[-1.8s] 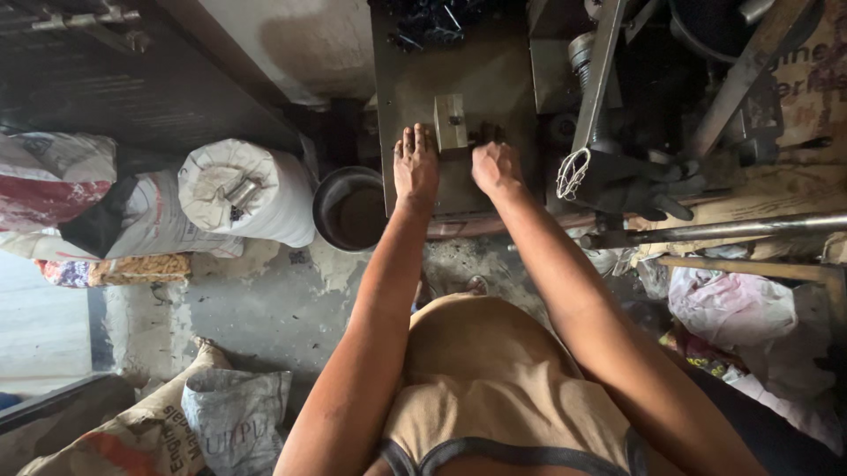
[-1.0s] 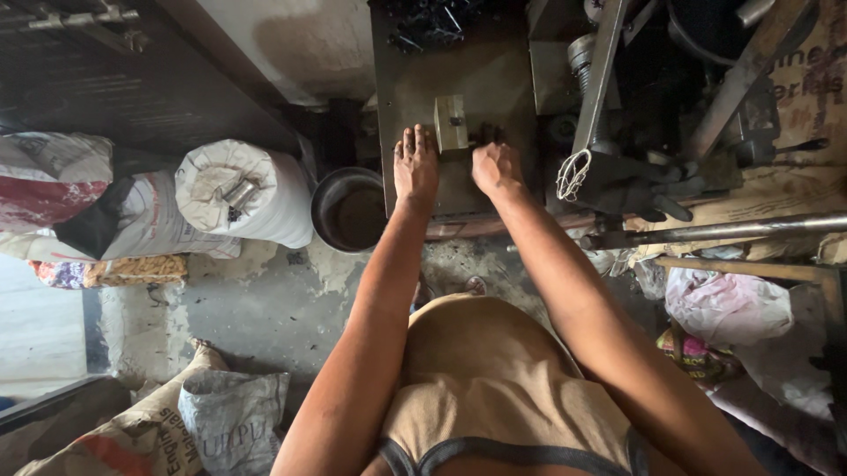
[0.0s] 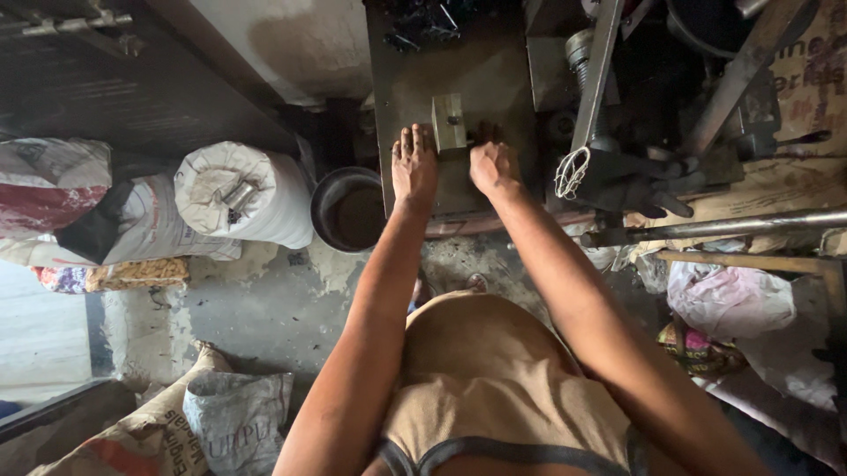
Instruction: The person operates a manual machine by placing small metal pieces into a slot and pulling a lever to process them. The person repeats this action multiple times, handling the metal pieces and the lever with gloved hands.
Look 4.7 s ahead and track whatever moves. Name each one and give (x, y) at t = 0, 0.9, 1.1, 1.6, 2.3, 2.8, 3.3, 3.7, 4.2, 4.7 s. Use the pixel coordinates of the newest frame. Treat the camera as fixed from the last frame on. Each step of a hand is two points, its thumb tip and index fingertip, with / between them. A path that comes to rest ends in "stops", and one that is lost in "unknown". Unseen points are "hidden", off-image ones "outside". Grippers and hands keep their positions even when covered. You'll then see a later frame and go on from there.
left hand: (427, 155)/(424, 129) (585, 236)/(610, 211) (560, 230)/(568, 201) (431, 204)/(437, 186) (437, 181)/(442, 170) (451, 188)/(449, 165) (458, 143)/(442, 112) (541, 240)/(502, 184) (532, 286)/(516, 214) (620, 336)/(669, 284)
right hand: (481, 162)/(483, 161) (597, 188)/(609, 169) (542, 194)/(540, 184) (456, 224)/(452, 216) (439, 262)/(452, 259) (443, 287)/(458, 281) (480, 270)/(492, 267) (460, 212)/(471, 224) (444, 250)/(476, 266) (453, 214)/(488, 230)

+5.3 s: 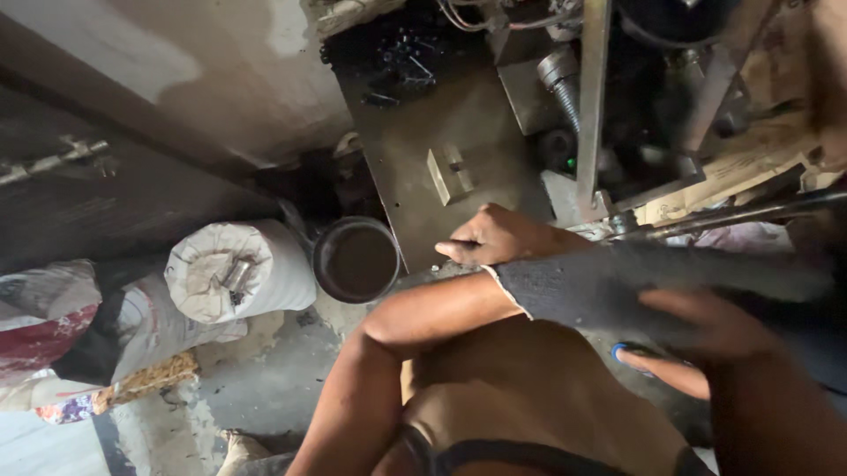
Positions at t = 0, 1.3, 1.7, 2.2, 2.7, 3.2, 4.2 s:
metal mold half with guide pins: (442, 176) (449, 179) (493, 154) (504, 183) (478, 193) (450, 204) (425, 198)
metal mold half with round cavities: (458, 172) (464, 171) (511, 147) (519, 187) (531, 161) (531, 161) (497, 171)
left hand: (646, 287)/(669, 260) (479, 198)/(431, 138) (526, 168)/(506, 100) (524, 203)/(532, 153) (556, 173)/(554, 93) (476, 219)/(439, 167) (489, 207)/(476, 174)
right hand: (449, 253)/(465, 257) (633, 164)/(643, 167) (632, 165)/(641, 170) (629, 159)/(641, 162) (633, 159)/(641, 162) (590, 203)/(593, 192) (509, 168)/(511, 160)

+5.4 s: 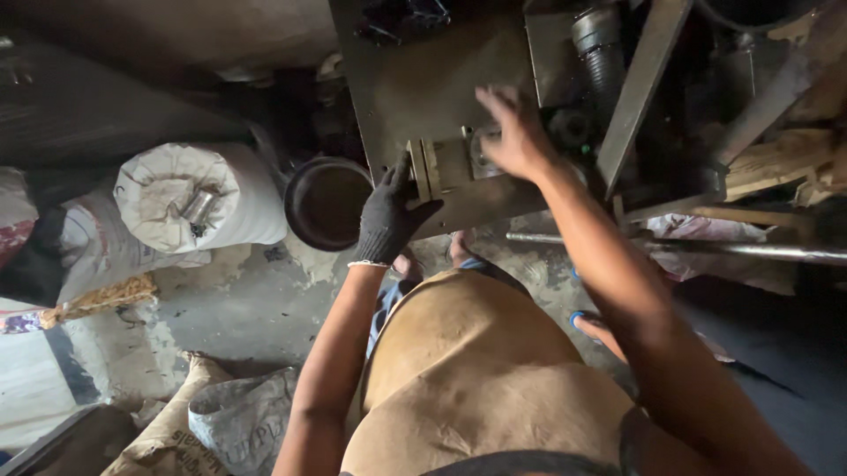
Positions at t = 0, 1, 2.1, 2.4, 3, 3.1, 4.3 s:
metal mold half with guide pins: (423, 169) (432, 158) hidden hidden outside (530, 4) hidden
metal mold half with round cavities: (484, 153) (451, 175) hidden hidden hidden hidden hidden
long steel clamp handle bar: (688, 246) (688, 246) (688, 246) (688, 246) (688, 246) (688, 246) (661, 233)
left hand: (440, 205)/(406, 146) (429, 201)/(437, 131) (534, 37)/outside (525, 43)/(523, 40) (533, 23)/(527, 14) (528, 39)/(524, 21) (494, 265)/(475, 256)
right hand: (489, 138)/(483, 92) (429, 196)/(460, 127) (634, 163)/(641, 161) (641, 165)/(648, 165) (662, 166)/(671, 152) (704, 185)/(725, 161) (820, 170)/(822, 170)

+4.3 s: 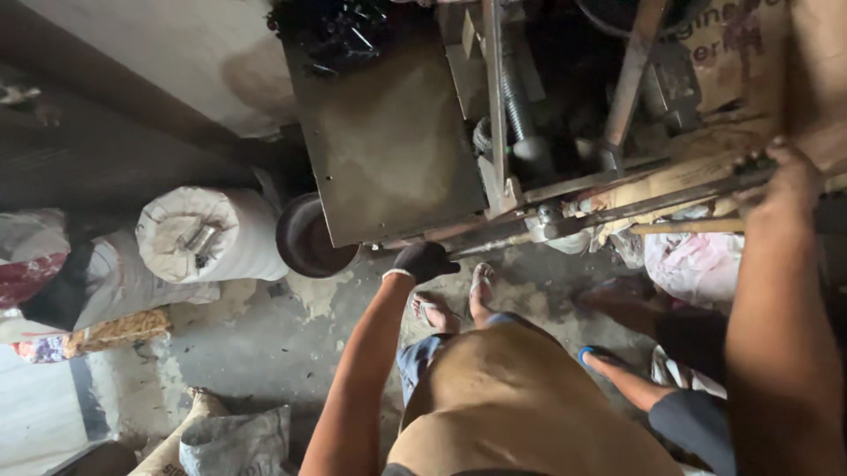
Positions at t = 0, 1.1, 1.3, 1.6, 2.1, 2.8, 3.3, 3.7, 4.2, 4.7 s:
long steel clamp handle bar: (602, 217) (605, 216) (600, 225) (599, 231) (608, 234) (602, 224) stops
left hand: (460, 270)/(444, 263) (500, 254)/(472, 251) (492, 251)/(474, 253) (494, 266)/(478, 263) (504, 263)/(486, 267) (504, 253)/(489, 260) stops
right hand: (770, 149)/(774, 150) (748, 138)/(754, 131) (767, 91)/(781, 78) (702, 56)/(712, 38) (710, 46)/(707, 41) (714, 36)/(709, 34) (717, 36)/(710, 33) (721, 38)/(714, 33) (733, 28)/(724, 21) (702, 53)/(699, 50)

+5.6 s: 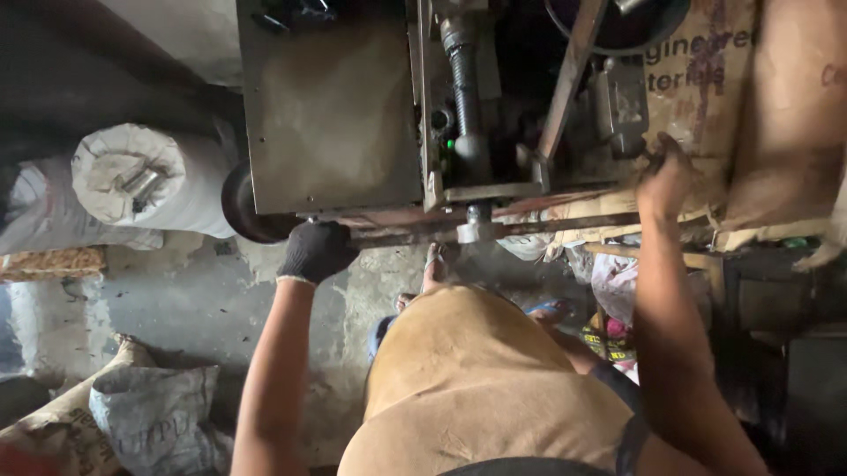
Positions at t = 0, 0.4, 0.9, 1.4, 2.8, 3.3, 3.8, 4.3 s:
metal mold half with guide pins: hidden hidden hidden hidden (392, 3) (376, 13) (360, 22) (292, 78)
metal mold half with round cavities: hidden hidden hidden hidden hidden hidden (391, 53) (340, 106)
long steel clamp handle bar: (483, 231) (493, 247) (477, 238) (499, 233) (544, 246) (539, 255) stops
left hand: (354, 249)/(345, 244) (353, 244)/(343, 244) (343, 238)/(332, 237) (345, 239)/(335, 241) (308, 168)/(311, 150) (429, 7)/outside (372, 52)/(347, 14) (332, 126)/(293, 46)
right hand: (663, 154)/(663, 130) (509, 24)/outside (548, 58)/(551, 55) (660, 251)/(672, 245) (668, 223)/(677, 222) outside outside/(525, 7) (465, 141)/(477, 154)

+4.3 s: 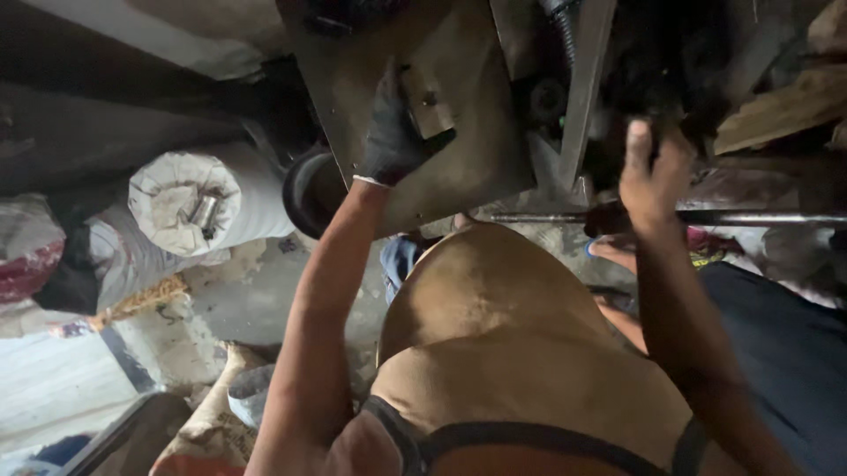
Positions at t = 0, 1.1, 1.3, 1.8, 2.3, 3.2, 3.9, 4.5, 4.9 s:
metal mold half with guide pins: (421, 103) (466, 113) (469, 117) (403, 176) hidden hidden hidden (401, 168) (400, 169)
metal mold half with round cavities: (435, 100) (473, 130) (477, 131) (450, 125) (450, 118) (455, 113) (458, 112) (455, 124) (450, 148)
black molded plastic ring cluster: hidden hidden hidden (450, 125) (451, 113) (454, 111) (470, 83) hidden hidden
left hand: (451, 134)/(396, 57) (482, 147)/(484, 79) (485, 147)/(491, 83) (427, 192)/(388, 136) (437, 145)/(424, 102) (440, 145)/(425, 106) (445, 139)/(427, 90) (429, 200)/(370, 146) (426, 197)/(379, 141)
right hand: (638, 123)/(635, 128) (624, 105)/(639, 133) (625, 102)/(641, 137) (486, 133)/(492, 118) (468, 108)/(471, 97) (475, 80)/(490, 66) (496, 70)/(498, 75) (493, 136)/(454, 91) (474, 180)/(441, 119)

